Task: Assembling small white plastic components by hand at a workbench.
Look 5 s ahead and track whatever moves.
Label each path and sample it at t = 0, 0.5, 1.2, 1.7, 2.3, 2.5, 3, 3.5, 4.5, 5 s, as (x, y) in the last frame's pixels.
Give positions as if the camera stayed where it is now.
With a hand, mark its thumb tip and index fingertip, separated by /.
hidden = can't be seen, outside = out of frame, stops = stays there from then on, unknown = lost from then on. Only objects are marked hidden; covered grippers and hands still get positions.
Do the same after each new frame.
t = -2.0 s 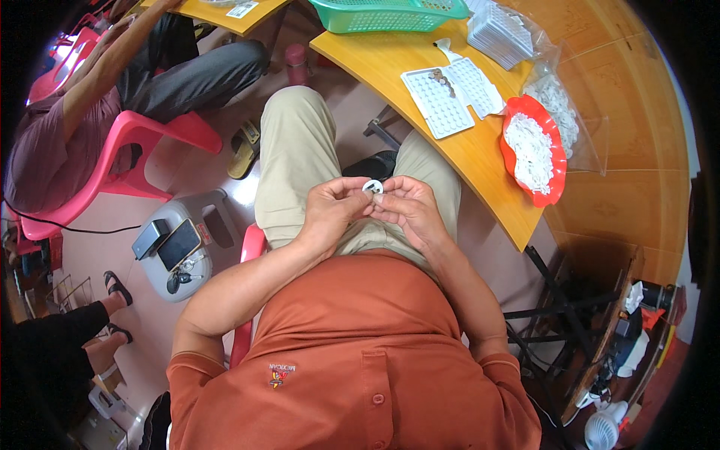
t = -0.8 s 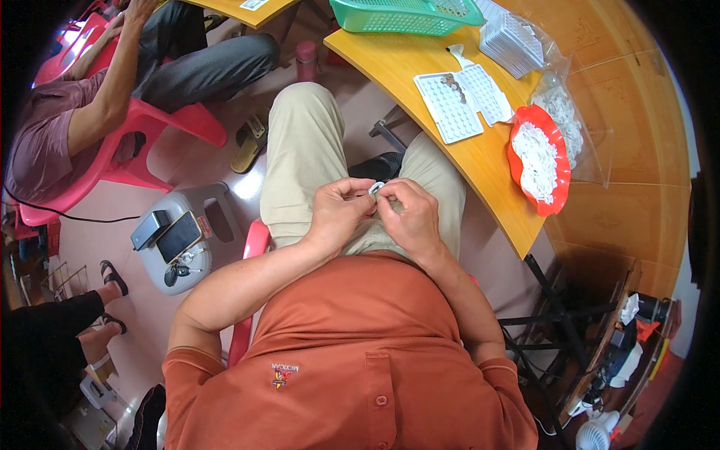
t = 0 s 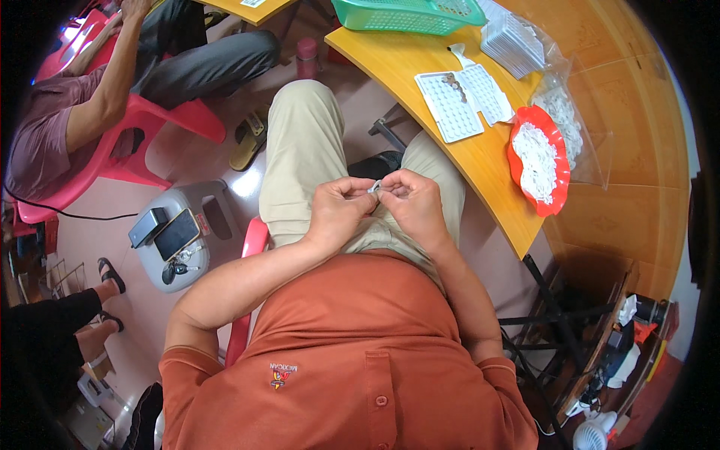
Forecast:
right hand: (383, 193)/(385, 186) (387, 192)/(390, 184) (391, 195)/(388, 187) (387, 197)/(383, 189) (396, 194)/(394, 185) (450, 167)/(450, 157) (468, 105)/(467, 100) (470, 103)/(468, 103) (471, 115)/(468, 110) (461, 130)/(458, 120)

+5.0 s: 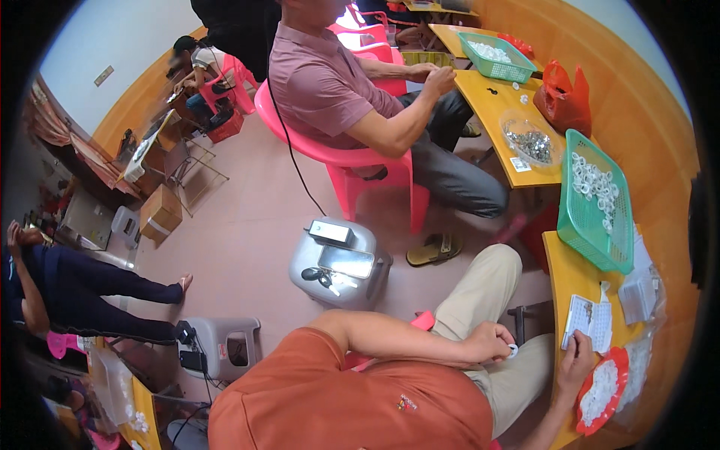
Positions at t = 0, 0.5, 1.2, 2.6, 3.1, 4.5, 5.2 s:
right hand: (574, 341)/(576, 334) (512, 348)/(513, 344) (507, 351)/(509, 346) (509, 349)/(511, 348) (506, 350)/(508, 348) (510, 348)/(510, 346) (510, 352)/(513, 341)

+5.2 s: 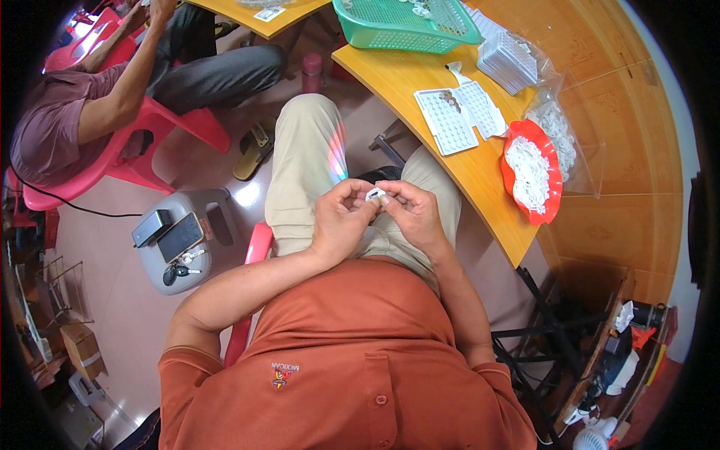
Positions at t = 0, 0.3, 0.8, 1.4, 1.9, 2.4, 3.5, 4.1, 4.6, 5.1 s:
right hand: (386, 199)/(379, 185) (381, 204)/(375, 184) (382, 207)/(376, 185) (380, 205)/(374, 186) (381, 199)/(375, 189) (385, 196)/(378, 188) (382, 200)/(377, 192) (379, 198)/(374, 193) (491, 170)/(492, 163) (517, 173)/(518, 165)

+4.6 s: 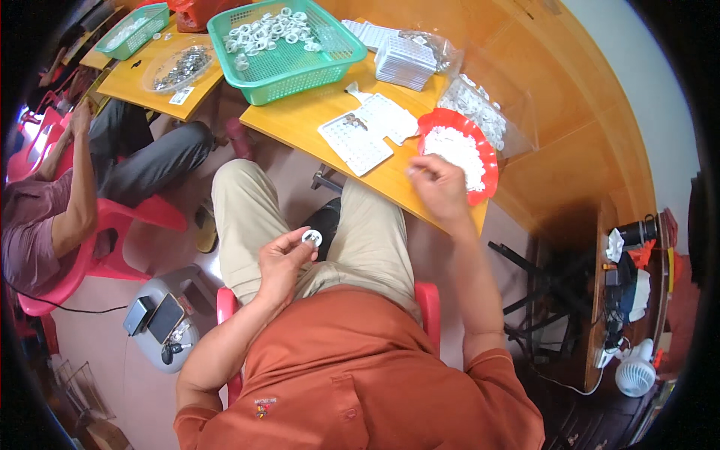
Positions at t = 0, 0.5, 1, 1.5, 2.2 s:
right hand: (411, 172)/(410, 165) (450, 162)/(448, 154) (447, 156)/(448, 155) (445, 155)/(442, 154) (444, 150)/(442, 146)

